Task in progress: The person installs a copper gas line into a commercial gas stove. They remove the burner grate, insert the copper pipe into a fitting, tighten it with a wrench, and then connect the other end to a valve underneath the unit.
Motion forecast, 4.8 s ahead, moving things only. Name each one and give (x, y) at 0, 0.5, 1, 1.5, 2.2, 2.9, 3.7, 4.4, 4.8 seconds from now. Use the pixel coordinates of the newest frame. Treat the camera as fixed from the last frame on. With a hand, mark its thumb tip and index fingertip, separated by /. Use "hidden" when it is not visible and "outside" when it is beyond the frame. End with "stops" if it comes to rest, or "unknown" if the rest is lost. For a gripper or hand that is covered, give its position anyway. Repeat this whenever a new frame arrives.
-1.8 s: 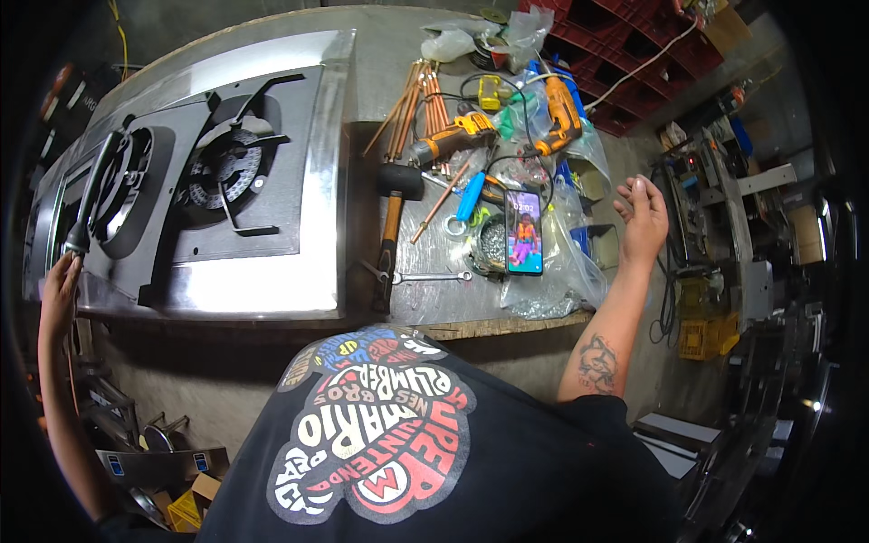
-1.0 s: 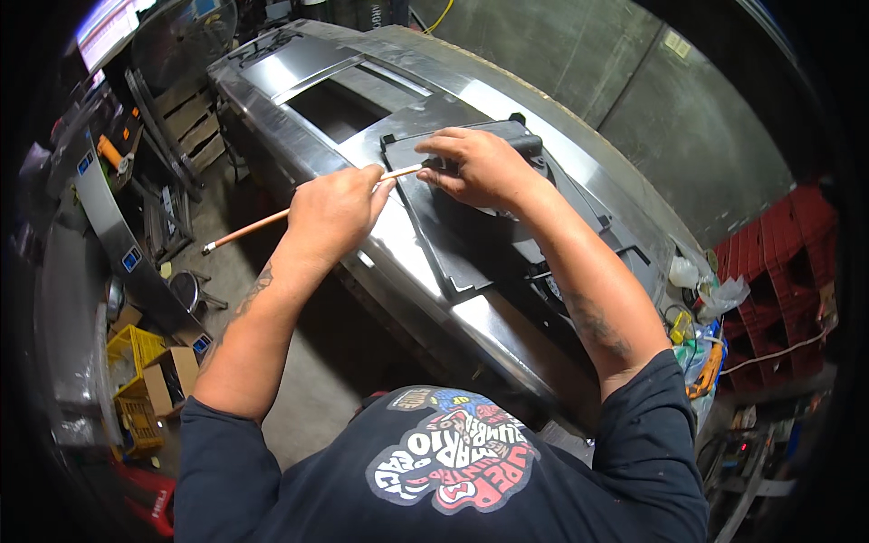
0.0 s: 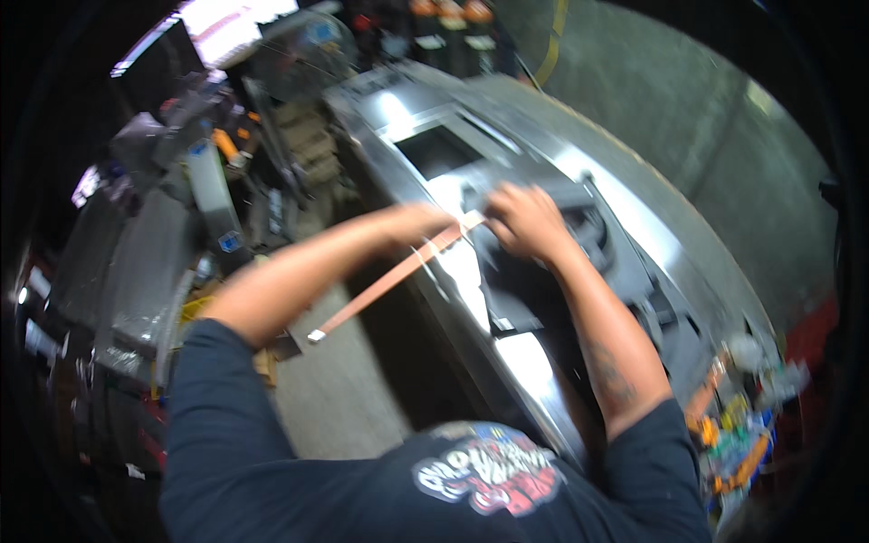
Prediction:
copper gas pipe with end nuts: (401, 274) (432, 312) (451, 312) (455, 316) (481, 310) (515, 292) (519, 295) (530, 280) (538, 286)
left hand: (459, 228)/(457, 244) (478, 217)/(488, 225) (465, 220)/(474, 235) (464, 213)/(469, 230) (457, 204)/(464, 223) (463, 209)/(467, 226) (461, 212)/(469, 224) (455, 203)/(467, 218) (456, 239)/(470, 249)
right hand: (489, 224)/(493, 216) (493, 223)/(503, 211) (487, 222)/(488, 210) (475, 219)/(476, 213) (467, 220)/(471, 213) (466, 215)/(463, 208) (469, 220)/(458, 211) (451, 215)/(449, 207) (486, 203)/(509, 206)

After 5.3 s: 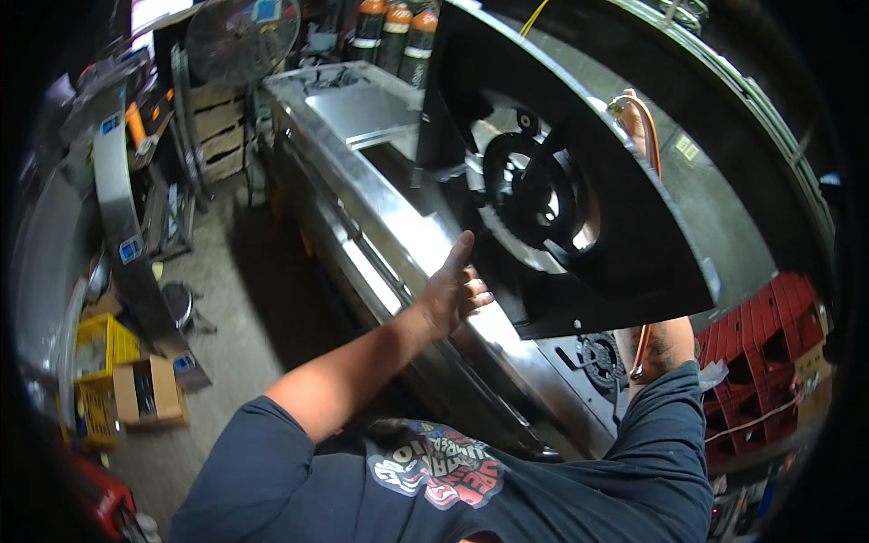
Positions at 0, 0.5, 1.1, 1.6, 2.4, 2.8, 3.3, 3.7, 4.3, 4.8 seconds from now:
black square burner assembly: (543, 190) (417, 55) (434, 157) (435, 163) (427, 166) (420, 163) stops
black square burner assembly: (326, 77) (326, 77) (326, 77) (326, 77) (326, 77) (326, 77) (324, 89) (327, 90) (329, 76) (319, 51)
left hand: (454, 233)/(481, 243) (356, 64)/(356, 69) (408, 127)/(407, 137) (415, 145)/(421, 142) (409, 167)/(434, 152) (350, 80)/(360, 74) (320, 86)/(321, 82) (321, 86)/(323, 84) (324, 76)/(325, 78) (282, 50)/(298, 51)
right hand: (586, 103)/(563, 102) (504, 84)/(533, 65) (475, 190)/(495, 189) (461, 181)/(469, 185) (489, 147)/(479, 171) (369, 122)/(381, 125) (335, 96)/(341, 101) (336, 102)/(341, 106) (340, 69)/(346, 72) (332, 46)/(339, 45)

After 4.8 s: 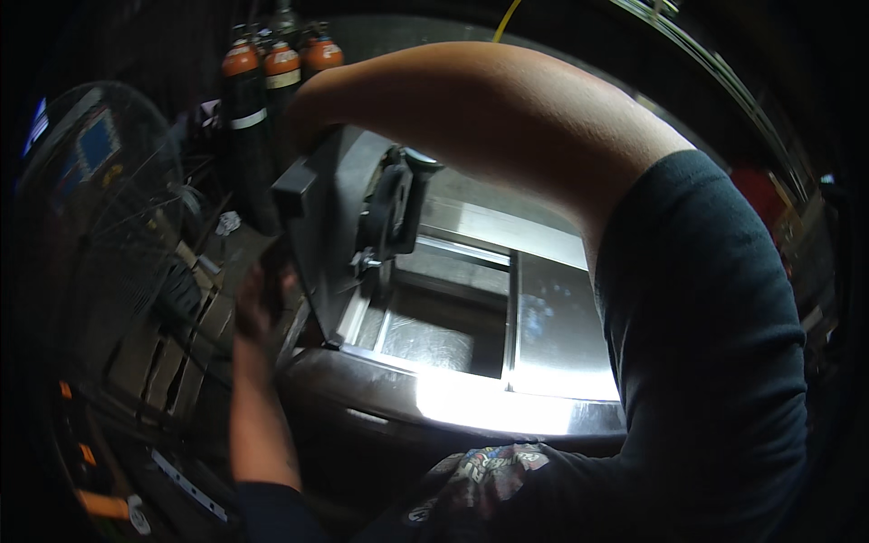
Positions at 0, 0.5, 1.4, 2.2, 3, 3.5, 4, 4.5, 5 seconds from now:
black square burner assembly: (356, 224) (434, 263) (250, 207) (754, 331) (710, 340) (738, 355) stops
copper gas pipe with end nuts: hidden hidden hidden hidden (730, 377) (730, 377) (748, 378) (773, 385) (775, 383)
left hand: (249, 266)/(282, 239) (391, 318)/(396, 304) (213, 232)/(211, 239) (799, 296)/(803, 279) (748, 317)/(744, 311) (769, 352)/(771, 341) (764, 414)/(762, 407) (780, 367)/(779, 355) (779, 386)/(779, 378)
right hand: (357, 191)/(365, 182) (467, 237)/(442, 230) (636, 403)/(627, 372) (689, 509)/(687, 500) (710, 481)/(707, 480) (718, 399)/(715, 399) (745, 390)/(745, 392) (768, 419)/(771, 416) (773, 390)/(770, 387)

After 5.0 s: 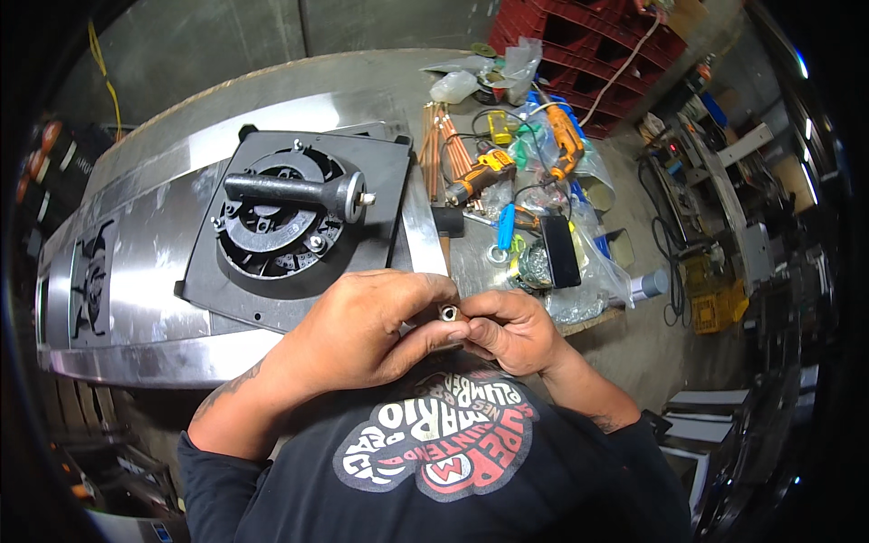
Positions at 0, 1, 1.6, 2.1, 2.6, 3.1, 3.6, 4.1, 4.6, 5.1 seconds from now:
black square burner assembly: (292, 224) (303, 237) (300, 236) (307, 233) stops
copper gas pipe with end nuts: (449, 315) (488, 208) (404, 207) (376, 203) (503, 225) (501, 229) (500, 228) (500, 228) (545, 242) (588, 256)
left hand: (457, 336)/(449, 303) (353, 234)/(348, 177) (357, 231)/(364, 170) (352, 231)/(363, 166) (351, 238)/(355, 171) (346, 230)/(360, 168) (343, 224)/(363, 169) (345, 221)/(363, 168) (344, 225)/(362, 169) (339, 226)/(361, 167)
right hand: (465, 335)/(449, 319) (393, 211)/(391, 198) (390, 216)/(398, 209) (369, 210)/(379, 203) (375, 220)/(386, 216) (375, 217)/(379, 210) (357, 202)/(376, 217) (375, 219)/(380, 214) (356, 202)/(371, 222) (368, 210)/(375, 210)

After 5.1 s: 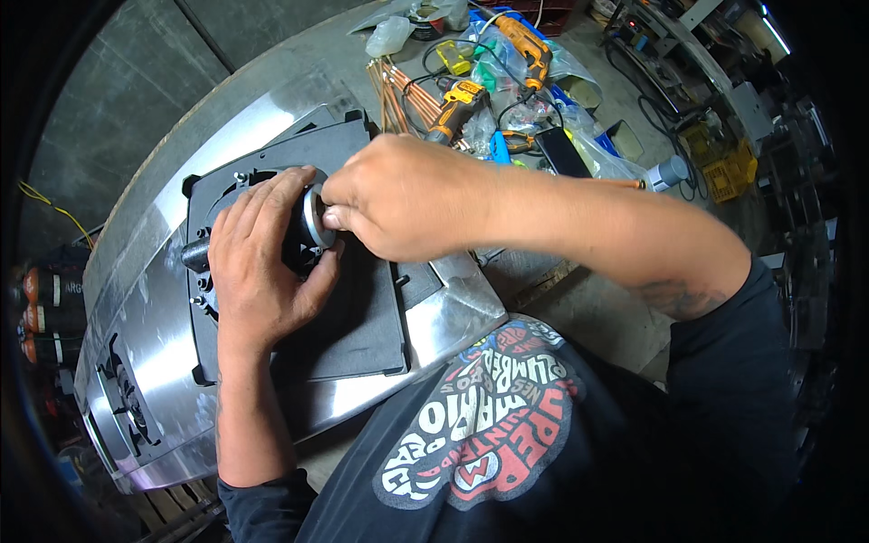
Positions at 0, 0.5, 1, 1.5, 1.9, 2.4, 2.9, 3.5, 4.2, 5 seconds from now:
black square burner assembly: (292, 255) (291, 255) (288, 263) (289, 267) (287, 267) (296, 265) (279, 238) (289, 288) (298, 290) (305, 296)
copper gas pipe with end nuts: (618, 182) (527, 182) (521, 169) (558, 174) (530, 156) (552, 140) (446, 101) (422, 126) (427, 110) (458, 114)
large silver combination wrench: (515, 245) (515, 245) (515, 245) (515, 245) (515, 245) (512, 244) (509, 243) (468, 264) (496, 250) (530, 267)
small silver combination wrench: hidden hidden hidden hidden hidden hidden (462, 264) (452, 258) (477, 249) (298, 171)
left hand: (319, 247)/(311, 175) (323, 252)/(310, 181) (326, 247)/(310, 179) (332, 240)/(311, 172) (333, 234)/(312, 171) (333, 238)/(305, 170) (244, 239)/(204, 241) (277, 287)/(233, 285) (334, 251)/(299, 208) (305, 131)/(312, 146)
right hand: (341, 217)/(351, 212) (344, 219)/(350, 199) (353, 210)/(331, 167) (350, 196)/(321, 147) (350, 203)/(324, 151) (342, 212)/(316, 156) (513, 267)/(505, 254) (473, 270)/(467, 261) (498, 256)/(505, 255) (537, 275)/(491, 226)

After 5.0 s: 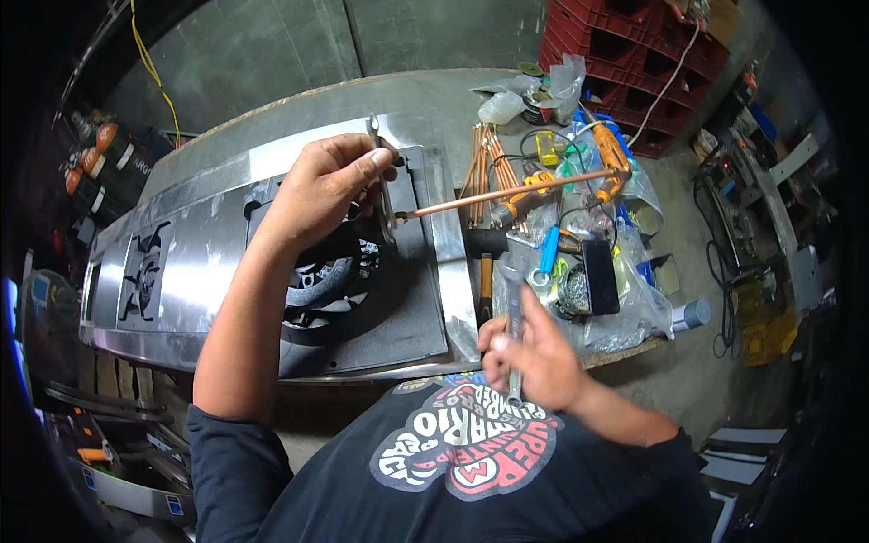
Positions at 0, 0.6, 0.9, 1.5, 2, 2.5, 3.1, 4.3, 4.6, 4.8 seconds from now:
large silver combination wrench: (515, 326) (574, 279) (492, 256) (423, 124) (490, 264) (462, 271) (432, 117) (416, 147) (445, 102) (463, 153)
left hand: (397, 157)/(398, 168) (390, 141)/(398, 161) (388, 140)/(394, 161) (386, 136)/(396, 160) (390, 134)/(397, 165) stops
right hand: (511, 327)/(496, 280) (535, 297)/(530, 269) (472, 262)/(459, 242) (397, 100)/(419, 132) (471, 258)/(462, 242) (434, 246)/(436, 224) (429, 63)/(425, 71) (391, 100)/(401, 113) (441, 35)/(439, 55) (451, 89)/(452, 91)

